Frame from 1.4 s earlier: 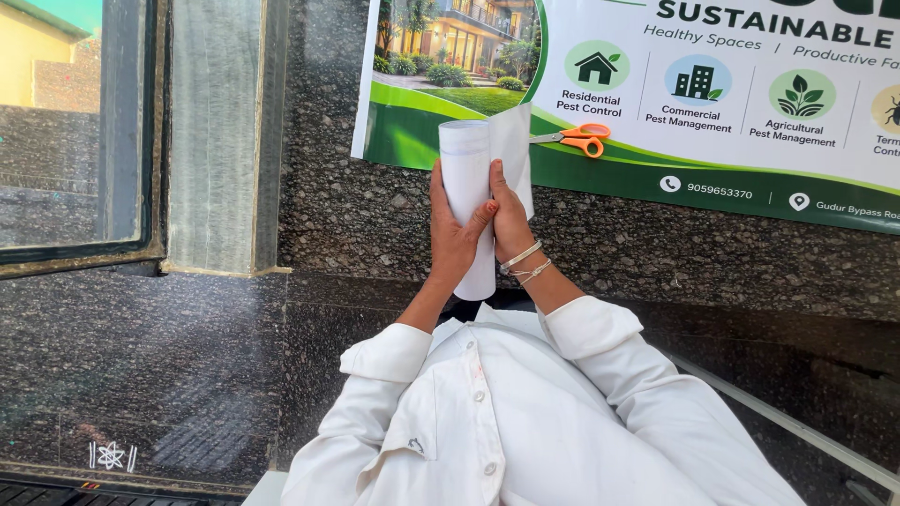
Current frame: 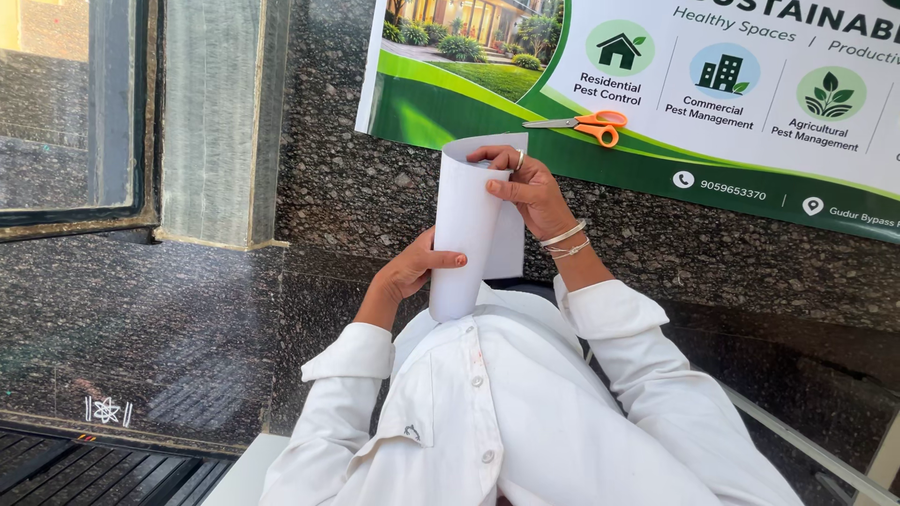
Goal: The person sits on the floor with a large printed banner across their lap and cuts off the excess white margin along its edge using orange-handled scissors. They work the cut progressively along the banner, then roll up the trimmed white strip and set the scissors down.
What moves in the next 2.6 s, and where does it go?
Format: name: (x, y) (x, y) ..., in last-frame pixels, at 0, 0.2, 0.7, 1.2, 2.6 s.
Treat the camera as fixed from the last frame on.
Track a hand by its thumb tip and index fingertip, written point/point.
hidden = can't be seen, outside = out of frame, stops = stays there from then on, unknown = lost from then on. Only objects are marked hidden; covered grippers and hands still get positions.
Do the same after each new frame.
rolled white banner strip: (465, 229) (456, 202) (446, 192) (392, 181) (413, 169)
left hand: (470, 249)/(470, 212) (474, 222)/(454, 197) (443, 197)/(429, 178) (378, 165)/(376, 152) (406, 158)/(427, 148)
right hand: (485, 184)/(488, 171) (476, 176)/(504, 138) (466, 223)/(464, 188) (512, 219)/(519, 169) (506, 214)/(474, 213)

